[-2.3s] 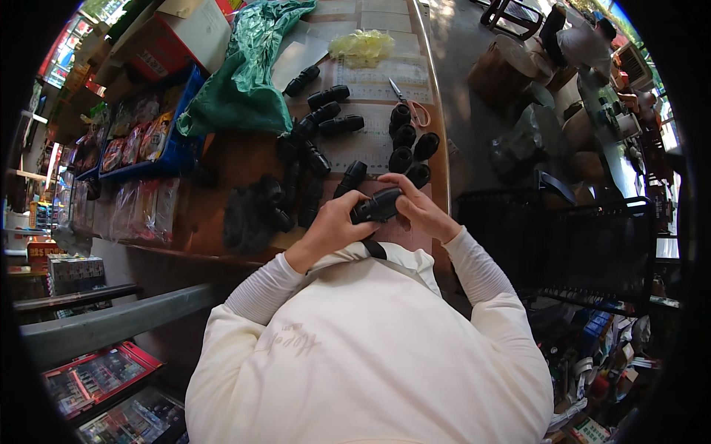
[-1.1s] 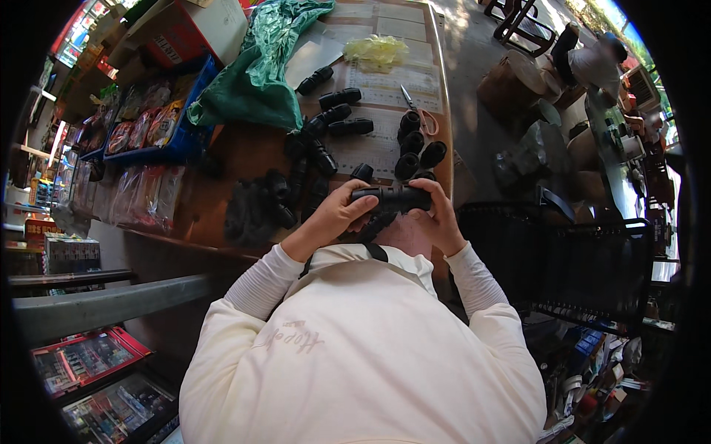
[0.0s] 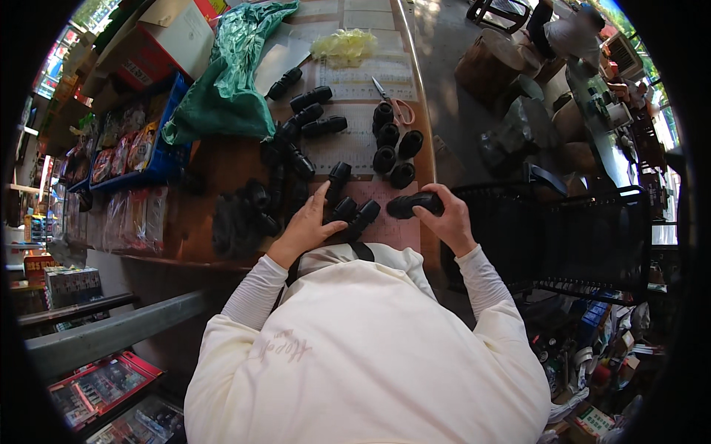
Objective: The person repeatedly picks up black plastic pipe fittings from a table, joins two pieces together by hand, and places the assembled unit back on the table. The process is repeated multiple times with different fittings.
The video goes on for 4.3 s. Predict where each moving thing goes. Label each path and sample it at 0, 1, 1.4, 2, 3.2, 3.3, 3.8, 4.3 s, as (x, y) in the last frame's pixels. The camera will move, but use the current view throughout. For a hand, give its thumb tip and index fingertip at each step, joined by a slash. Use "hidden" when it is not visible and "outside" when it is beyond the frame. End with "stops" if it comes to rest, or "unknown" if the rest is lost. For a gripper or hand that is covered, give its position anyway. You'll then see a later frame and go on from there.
black plastic pipe coupling: (414, 204) (426, 164) hidden hidden (418, 164) stops
black plastic pipe coupling body: (337, 183) (325, 182) (348, 199) (345, 208) (331, 220) (326, 224) (301, 231) (267, 211)
black plastic coupling cap nut: (341, 171) (325, 167) (357, 176) (367, 191) (355, 209) (351, 215) (330, 225) (302, 203)
left hand: (342, 225)/(327, 181) (327, 203)/(326, 176) (338, 234)/(343, 194) (356, 206)/(359, 207) (349, 233)/(332, 211) (343, 235)/(328, 213) (322, 242)/(317, 214) (299, 224)/(293, 196)
right hand: (416, 209)/(425, 190) (420, 174)/(427, 150) (400, 159)/(396, 157) (390, 182)/(379, 151) (369, 204)/(364, 185) (362, 208)/(358, 189) (343, 220)/(345, 204) (310, 195)/(312, 181)

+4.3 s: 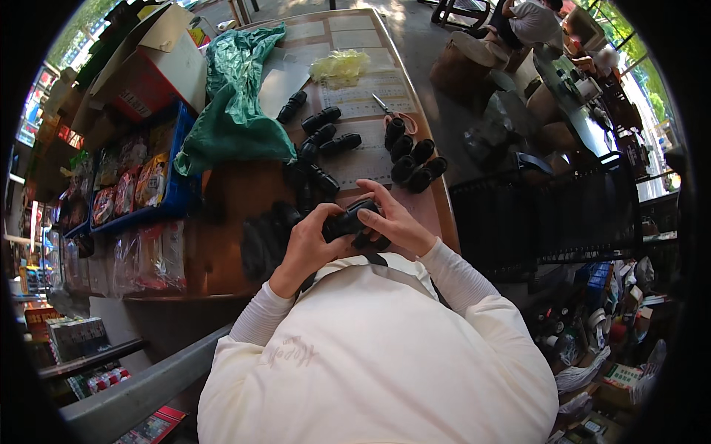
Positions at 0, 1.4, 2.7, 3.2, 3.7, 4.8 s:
black plastic pipe coupling body: (341, 223) (381, 249) (403, 258) (390, 257) (392, 265) (392, 267)
black plastic coupling cap nut: (362, 214) (397, 233) (427, 241) (415, 230) (402, 222) (384, 231)
left hand: (349, 236)/(340, 211) (386, 256)/(382, 244) (416, 269)/(406, 240) (405, 273)/(395, 240) (402, 284)/(401, 251) (402, 279)/(402, 250)
right hand: (363, 207)/(356, 195) (400, 235)/(384, 223) (433, 227)/(413, 224) (422, 208)/(398, 216) (420, 209)/(396, 201) (410, 205)/(403, 195)

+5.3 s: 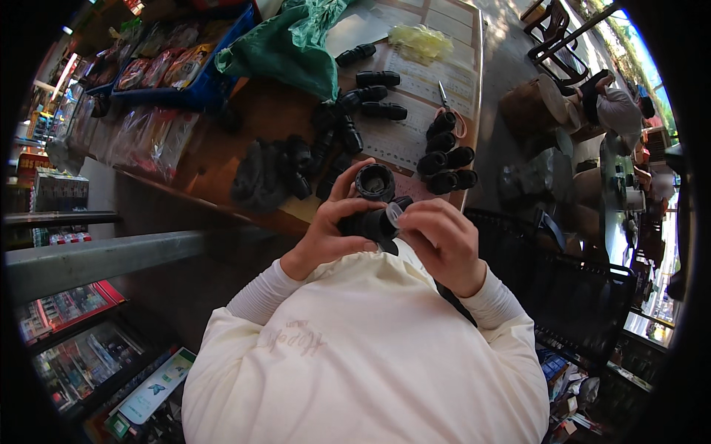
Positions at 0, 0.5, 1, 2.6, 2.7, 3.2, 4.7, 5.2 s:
black plastic pipe coupling body: (366, 224) (367, 221) (371, 224) (367, 227) (367, 228) (369, 226) (369, 223) (383, 251)
black plastic coupling cap nut: (374, 183) (373, 181) (377, 182) (375, 183) (377, 184) (377, 181) (380, 175) (401, 208)
small white plastic ring: (394, 214) (388, 218) (390, 223) (387, 229) (395, 230) (391, 228) (390, 225) (407, 258)
left hand: (377, 251)/(386, 210) (377, 247)/(385, 205) (377, 251)/(385, 210) (373, 251)/(383, 214) (376, 253)/(385, 214) (377, 253)/(387, 211) (372, 251)/(387, 207) (385, 278)/(400, 240)
right hand: (406, 229)/(403, 216) (402, 244)/(389, 229) (414, 234)/(405, 218) (394, 224)/(385, 215) (409, 221)/(407, 199) (385, 248)/(389, 205) (412, 254)/(399, 201) (412, 223)/(411, 173)

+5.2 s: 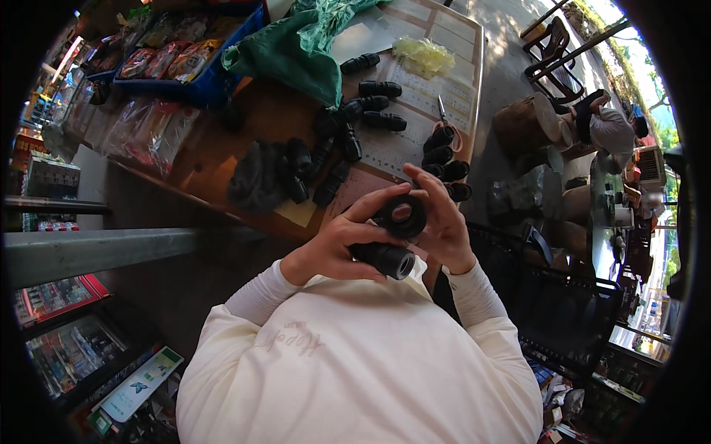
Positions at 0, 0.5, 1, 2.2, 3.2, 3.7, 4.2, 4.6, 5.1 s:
black plastic pipe coupling body: (382, 258) (383, 257) (380, 256) (374, 226) (379, 228) (381, 231) stops
black plastic coupling cap nut: (402, 216) (405, 219) (401, 215) (408, 222) (413, 226) (415, 231) stops
left hand: (385, 284)/(399, 247) (388, 283)/(403, 245) (380, 281)/(399, 244) (382, 245)/(384, 213) (386, 246)/(391, 217) (389, 248)/(393, 194) (390, 250)/(392, 188) (389, 250)/(393, 190) (391, 254)/(396, 194)
right hand: (412, 232)/(414, 183) (407, 254)/(418, 225) (430, 227)/(417, 189) (418, 236)/(417, 203) (430, 229)/(426, 206) stops

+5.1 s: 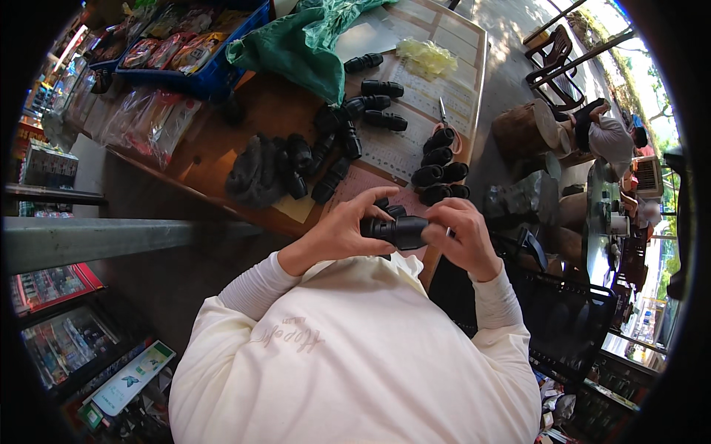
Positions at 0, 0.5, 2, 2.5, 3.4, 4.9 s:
black plastic pipe coupling body: (381, 231) (384, 232) (371, 204) (370, 202) (380, 204) (374, 201)
black plastic coupling cap nut: (411, 232) (413, 234) (395, 201) (395, 196) (408, 197) (400, 197)
left hand: (390, 252)/(396, 192) (389, 252)/(396, 199) (378, 223)/(375, 192) (380, 218)/(375, 188) (384, 219)/(383, 187) (382, 214)/(386, 182)
right hand: (427, 231)/(428, 209) (427, 228)/(427, 216) (403, 211)/(405, 178) (414, 188)/(409, 176) (415, 196)/(409, 171) (408, 183)/(399, 178)

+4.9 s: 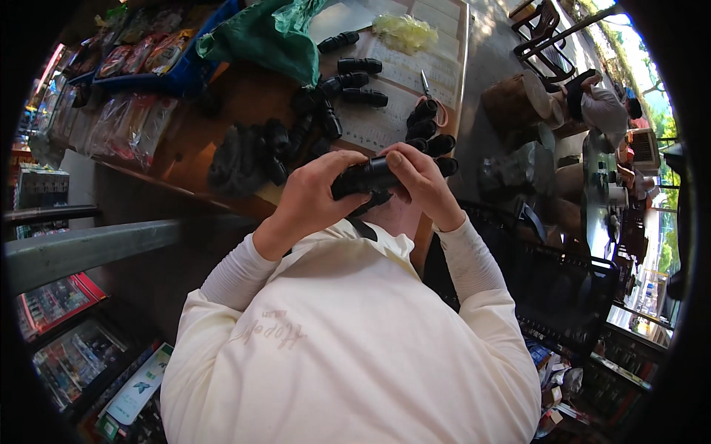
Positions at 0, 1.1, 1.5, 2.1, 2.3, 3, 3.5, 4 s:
black plastic pipe coupling body: (353, 180) (366, 186) (362, 192) (352, 200) (356, 200) (361, 197) (365, 200) (366, 201)
black plastic coupling cap nut: (381, 173) (398, 175) (399, 180) (391, 189) (393, 189) (392, 193) (399, 197) (397, 199)
small white plastic ring: hidden hidden (385, 186) (373, 198) hidden hidden hidden hidden
left hand: (363, 192)/(364, 159) (369, 196)/(372, 170) (368, 208)/(378, 171) (357, 214)/(366, 187) (362, 217)/(362, 188) (369, 218)/(368, 185) (372, 221)/(374, 175) (374, 224)/(374, 175)
right hand: (387, 158)/(379, 154) (398, 182)/(393, 153) (419, 181)/(398, 154) (412, 186)/(383, 167) (406, 193)/(388, 164) (401, 209)/(395, 162) (419, 195)/(416, 184) (414, 199)/(415, 186)

